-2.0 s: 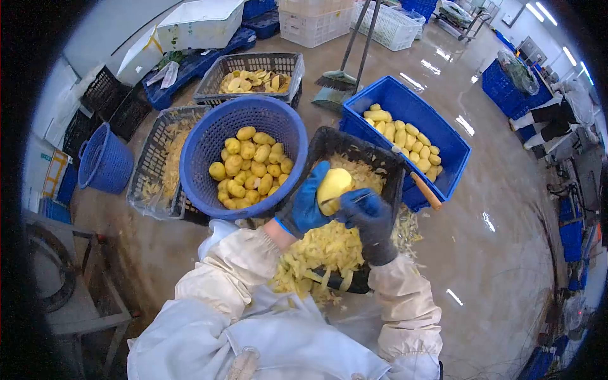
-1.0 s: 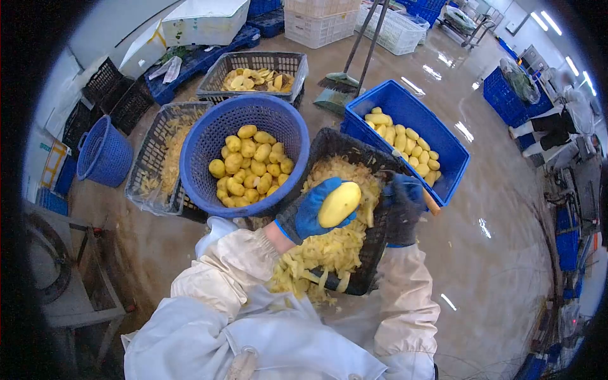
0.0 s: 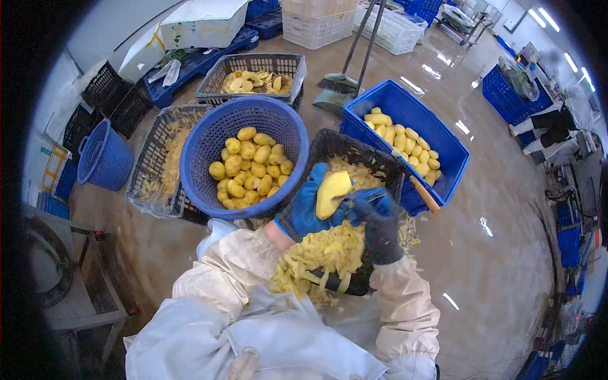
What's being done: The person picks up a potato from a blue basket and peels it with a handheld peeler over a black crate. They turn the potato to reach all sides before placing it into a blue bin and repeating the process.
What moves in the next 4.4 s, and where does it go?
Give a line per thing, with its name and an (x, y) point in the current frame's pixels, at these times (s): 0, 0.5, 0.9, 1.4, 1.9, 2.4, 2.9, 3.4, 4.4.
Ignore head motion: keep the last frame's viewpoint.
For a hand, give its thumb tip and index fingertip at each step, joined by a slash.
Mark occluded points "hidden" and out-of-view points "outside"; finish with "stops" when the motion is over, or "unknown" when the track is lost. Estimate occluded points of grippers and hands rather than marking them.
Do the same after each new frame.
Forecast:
large yellow potato: (333, 193) (343, 208) (337, 202) (331, 181) (333, 179) (330, 167) (357, 198) (352, 201) (350, 198)
handheld metal peeler: (350, 198) (396, 180) (384, 189) (354, 191) (354, 195) (348, 198) (386, 188) (375, 194) (366, 196)
left hand: (321, 168)/(351, 183) (347, 195)/(357, 190) (332, 174)/(352, 182) (317, 159)/(338, 166) (325, 160)/(338, 168) (320, 155)/(333, 151) (351, 205)/(363, 182) (357, 221)/(359, 189) (353, 213)/(362, 171)
right hand: (361, 195)/(359, 199) (398, 184)/(397, 186) (398, 189)/(395, 190) (364, 191)/(359, 195) (357, 194)/(358, 191) (366, 188)/(359, 189) (408, 182)/(401, 177) (370, 192)/(372, 195) (382, 189)/(377, 194)

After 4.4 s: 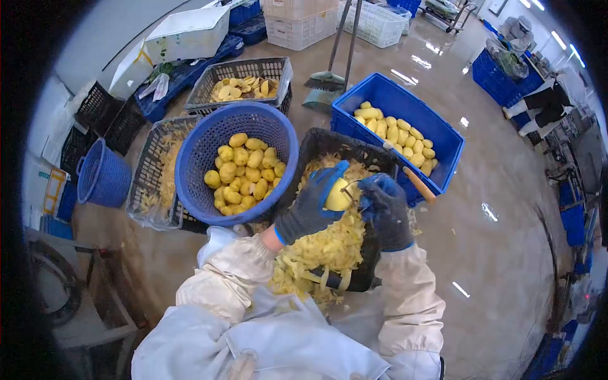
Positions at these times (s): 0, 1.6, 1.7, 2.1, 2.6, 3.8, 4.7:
large yellow potato: (338, 195) (365, 179) (407, 133) hidden hidden hidden hidden
handheld metal peeler: (353, 191) (377, 178) (375, 182) (373, 190) (351, 188) (324, 200) (326, 206)
left hand: (343, 209)/(347, 166) (350, 173)/(366, 173) (336, 132)/(353, 130) (233, 164)/(237, 156) (234, 203)/(238, 193) (318, 175)/(338, 178) (326, 189)/(339, 181)
right hand: (370, 183)/(365, 188) (392, 180)/(385, 183) (390, 181)/(387, 182) (377, 185)/(375, 185) (358, 186)/(356, 178) (332, 192)/(334, 192) (336, 199)/(338, 197)

